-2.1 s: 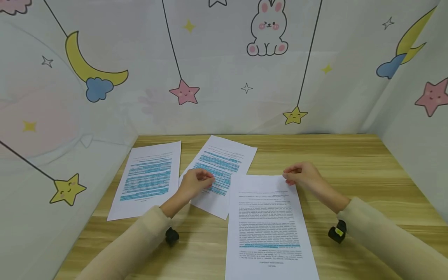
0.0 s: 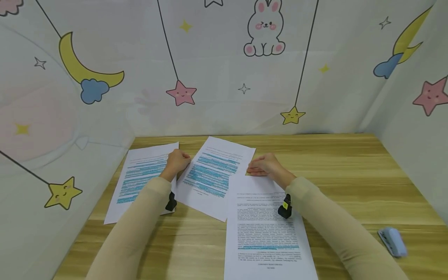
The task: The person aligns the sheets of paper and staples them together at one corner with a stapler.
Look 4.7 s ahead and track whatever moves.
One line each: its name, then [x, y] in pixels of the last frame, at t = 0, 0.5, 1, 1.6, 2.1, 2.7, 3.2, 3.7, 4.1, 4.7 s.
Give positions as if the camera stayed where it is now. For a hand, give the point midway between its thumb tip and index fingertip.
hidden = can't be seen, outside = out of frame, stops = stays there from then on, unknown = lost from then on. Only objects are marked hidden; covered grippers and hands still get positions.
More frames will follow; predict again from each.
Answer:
printed sheet with blue highlighted text: [214, 174] [213, 175] [210, 175] [207, 173] [205, 171] [203, 165] [200, 161] [204, 160] [214, 161] [227, 170]
left hand: [187, 158] [187, 159] [185, 159] [182, 159] [180, 157] [176, 151] [173, 147] [177, 147] [184, 148] [195, 157]
right hand: [245, 163] [245, 162] [241, 163] [236, 162] [234, 160] [232, 156] [231, 151] [236, 150] [246, 148] [260, 154]

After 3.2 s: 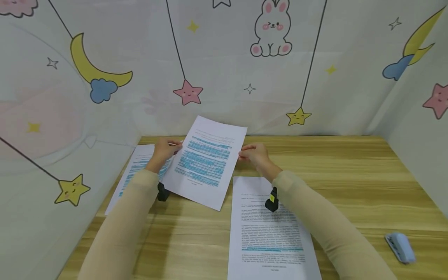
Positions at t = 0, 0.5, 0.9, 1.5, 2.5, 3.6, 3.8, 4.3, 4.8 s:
printed sheet with blue highlighted text: [205, 160] [209, 160] [220, 160] [232, 170] [257, 190] [267, 214] [268, 217] [267, 221] [269, 223]
left hand: [178, 146] [183, 146] [190, 147] [200, 157] [218, 177] [229, 202] [229, 205] [229, 209] [230, 211]
right hand: [236, 152] [241, 150] [251, 149] [265, 154] [287, 167] [295, 188] [295, 190] [293, 193] [295, 195]

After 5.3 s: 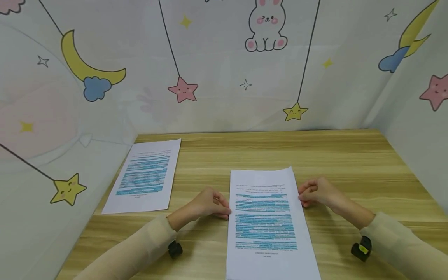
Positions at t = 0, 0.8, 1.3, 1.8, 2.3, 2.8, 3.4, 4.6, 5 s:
left hand: [226, 210] [225, 207] [222, 207] [211, 196] [192, 184] [172, 173] [154, 168] [115, 172] [113, 173]
right hand: [293, 194] [294, 197] [295, 191] [282, 177] [251, 170] [221, 165] [198, 168] [176, 179] [171, 183]

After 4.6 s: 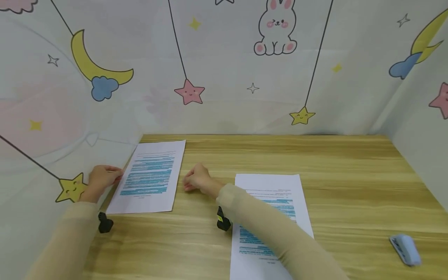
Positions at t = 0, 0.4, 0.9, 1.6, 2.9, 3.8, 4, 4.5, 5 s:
printed sheet with blue highlighted text: [148, 175] [148, 175] [147, 176] [151, 176] [153, 178] [159, 178] [161, 177] [167, 178] [172, 178]
left hand: [120, 172] [118, 173] [118, 175] [120, 176] [123, 177] [132, 174] [133, 174] [138, 173] [143, 172]
right hand: [181, 180] [175, 185] [173, 183] [175, 182] [177, 182] [182, 179] [185, 179] [192, 182] [196, 184]

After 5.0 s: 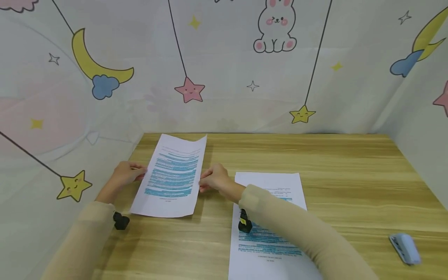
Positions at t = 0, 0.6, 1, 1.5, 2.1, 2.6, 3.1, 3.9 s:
printed sheet with blue highlighted text: [172, 176] [179, 176] [186, 176] [195, 175] [209, 177] [220, 181] [233, 188] [253, 200]
left hand: [144, 170] [152, 169] [158, 168] [165, 167] [176, 170] [184, 175] [194, 182] [213, 193]
right hand: [196, 182] [204, 181] [211, 180] [222, 180] [238, 182] [251, 184] [265, 190] [288, 207]

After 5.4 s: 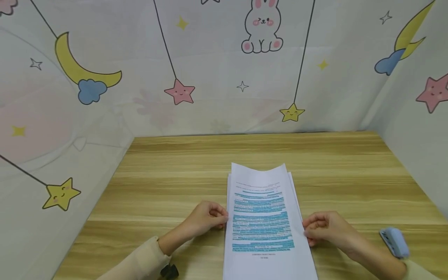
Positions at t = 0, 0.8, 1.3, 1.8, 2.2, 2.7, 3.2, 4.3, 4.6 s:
left hand: [224, 217] [223, 219] [223, 219] [222, 217] [217, 206] [218, 191] [221, 189] stops
right hand: [297, 228] [297, 232] [299, 234] [300, 229] [297, 213] [293, 192] [291, 188] stops

